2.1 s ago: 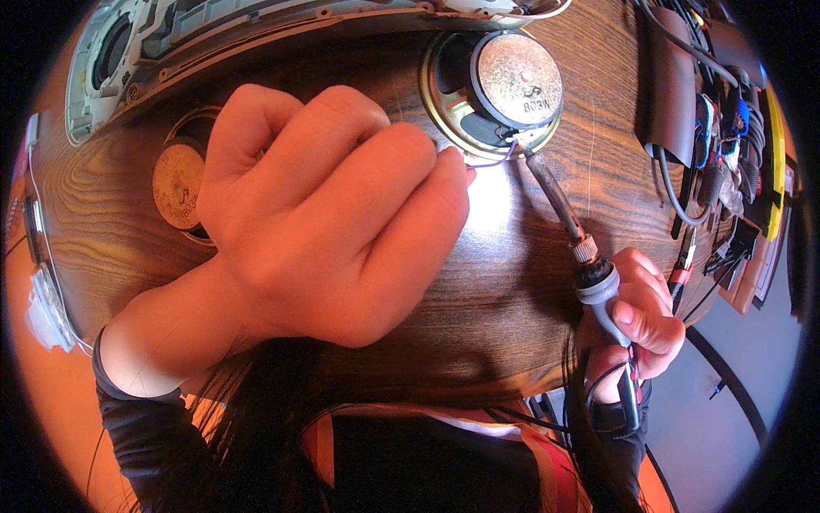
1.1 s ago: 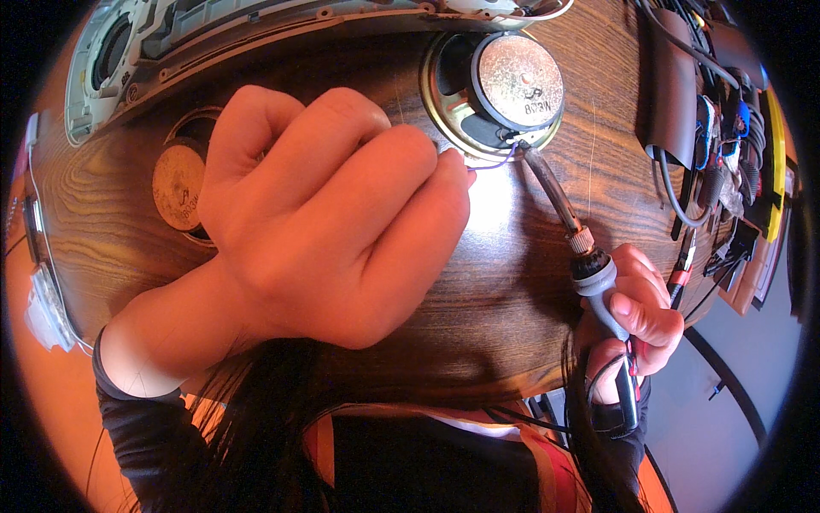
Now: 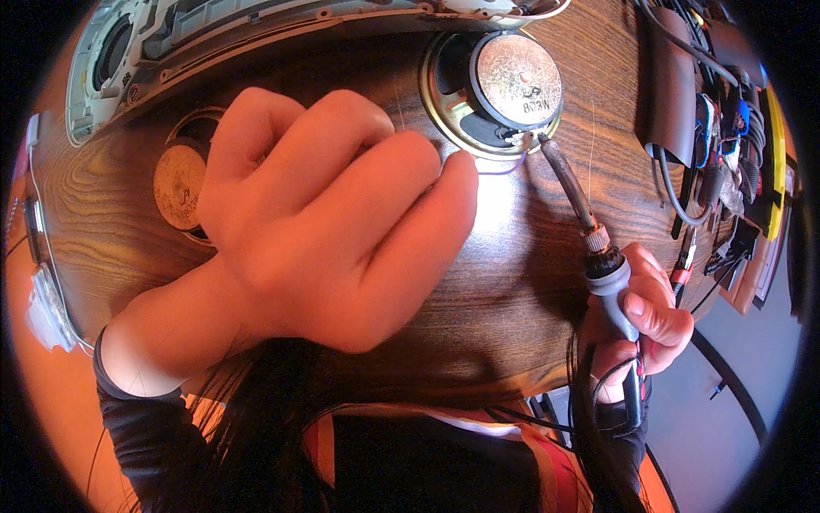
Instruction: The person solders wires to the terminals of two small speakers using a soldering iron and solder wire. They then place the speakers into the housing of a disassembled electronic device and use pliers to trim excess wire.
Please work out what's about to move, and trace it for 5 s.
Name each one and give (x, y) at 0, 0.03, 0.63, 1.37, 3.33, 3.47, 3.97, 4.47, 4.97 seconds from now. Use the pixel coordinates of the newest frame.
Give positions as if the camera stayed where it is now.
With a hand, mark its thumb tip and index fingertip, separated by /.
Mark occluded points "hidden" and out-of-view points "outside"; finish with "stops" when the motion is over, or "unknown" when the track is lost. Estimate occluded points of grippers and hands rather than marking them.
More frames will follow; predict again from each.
right hand: (606, 384)/(628, 285) (608, 385)/(629, 286) (601, 385)/(608, 289) (604, 383)/(606, 289) (607, 382)/(620, 291) (605, 383)/(618, 292) (603, 385)/(617, 292) (596, 395)/(609, 291) (605, 377)/(607, 289)

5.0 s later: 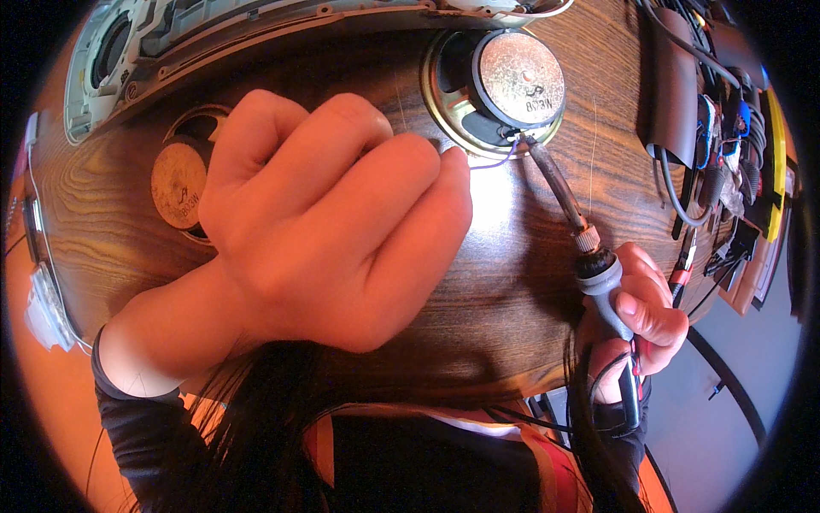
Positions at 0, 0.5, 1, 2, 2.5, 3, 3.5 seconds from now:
right hand: (606, 379)/(608, 290) (609, 376)/(608, 291) (601, 381)/(610, 293) (605, 385)/(611, 296) (588, 381)/(608, 301) (583, 383)/(604, 303) (595, 387)/(608, 304)

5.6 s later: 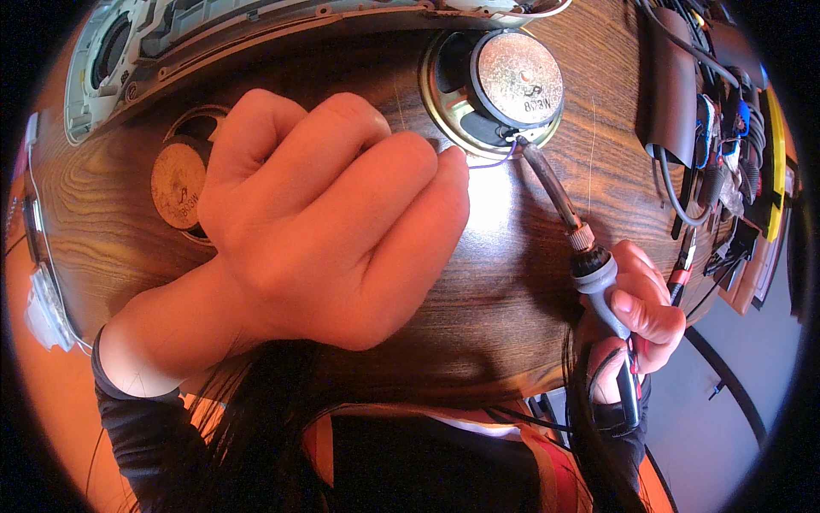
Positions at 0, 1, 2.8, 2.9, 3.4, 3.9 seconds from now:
gray-handled soldering iron: (589, 262) (594, 263) (589, 262) (589, 262) (601, 263) (607, 267)
left hand: (420, 162)/(455, 148) (422, 164)/(454, 146) (420, 162)/(453, 143) (421, 163)/(453, 145) (419, 161)/(435, 132) (415, 173)/(437, 145)
right hand: (604, 381)/(615, 290) (583, 384)/(606, 303) (600, 363)/(606, 291) stops

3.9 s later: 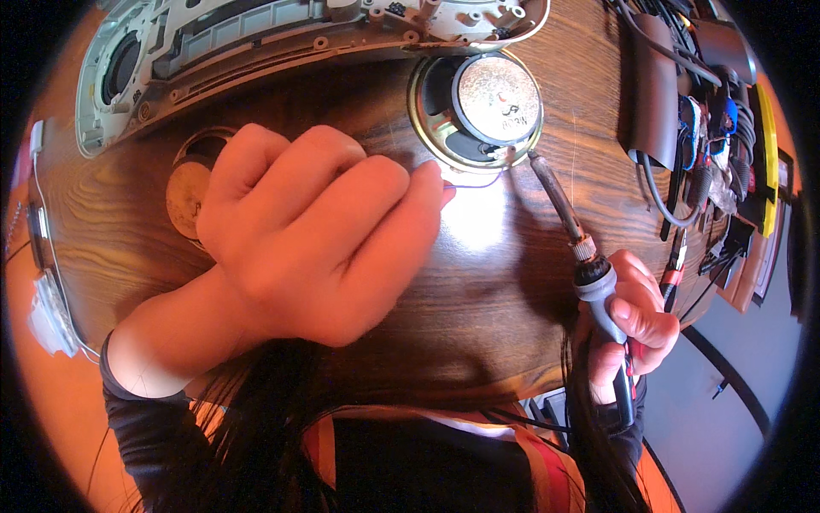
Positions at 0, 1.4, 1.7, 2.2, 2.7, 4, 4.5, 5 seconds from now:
gray-handled soldering iron: (592, 271) (576, 264) (576, 266) (575, 267) (575, 267) (565, 261) (574, 264) (574, 264)
thin purple wire: (483, 186) (464, 172) (464, 169) (463, 173) hidden (466, 175) stops
left hand: (409, 190)/(428, 164) (395, 180)/(410, 150) (394, 176)/(409, 146) (393, 184)/(407, 156) unknown
right hand: (596, 362)/(613, 292) (582, 376)/(602, 296) (581, 376)/(603, 296) (580, 379)/(601, 296) (583, 379)/(601, 299) (569, 373)/(594, 291) (576, 376)/(596, 296) (577, 378)/(598, 295)

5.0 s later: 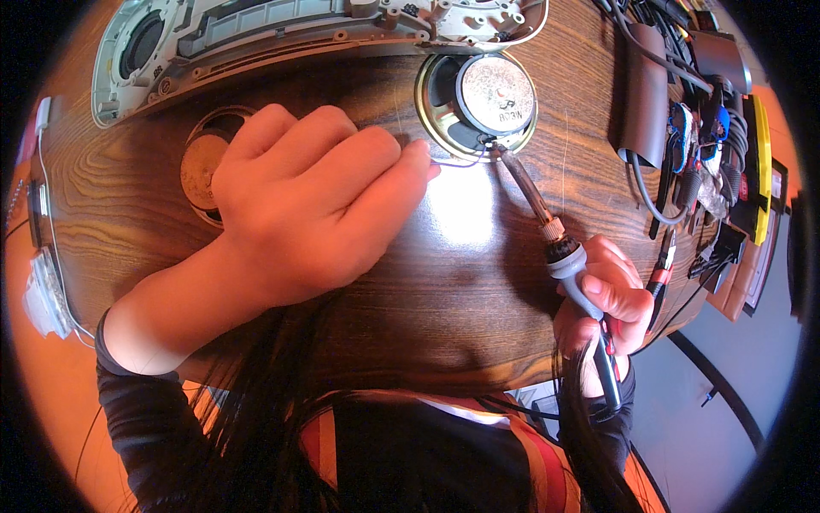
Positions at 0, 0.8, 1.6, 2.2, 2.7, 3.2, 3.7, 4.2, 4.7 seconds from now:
thin purple wire: (466, 165) (464, 158) (479, 172) (466, 146) (466, 147) (467, 147) (468, 151) (467, 149) hidden
left hand: (403, 171)/(420, 145) (398, 161)/(425, 132) (405, 172)/(439, 142) (401, 145)/(422, 116) (402, 143)/(419, 115) (402, 147)/(420, 120) (402, 155)/(431, 129) (399, 150)/(423, 126) unknown

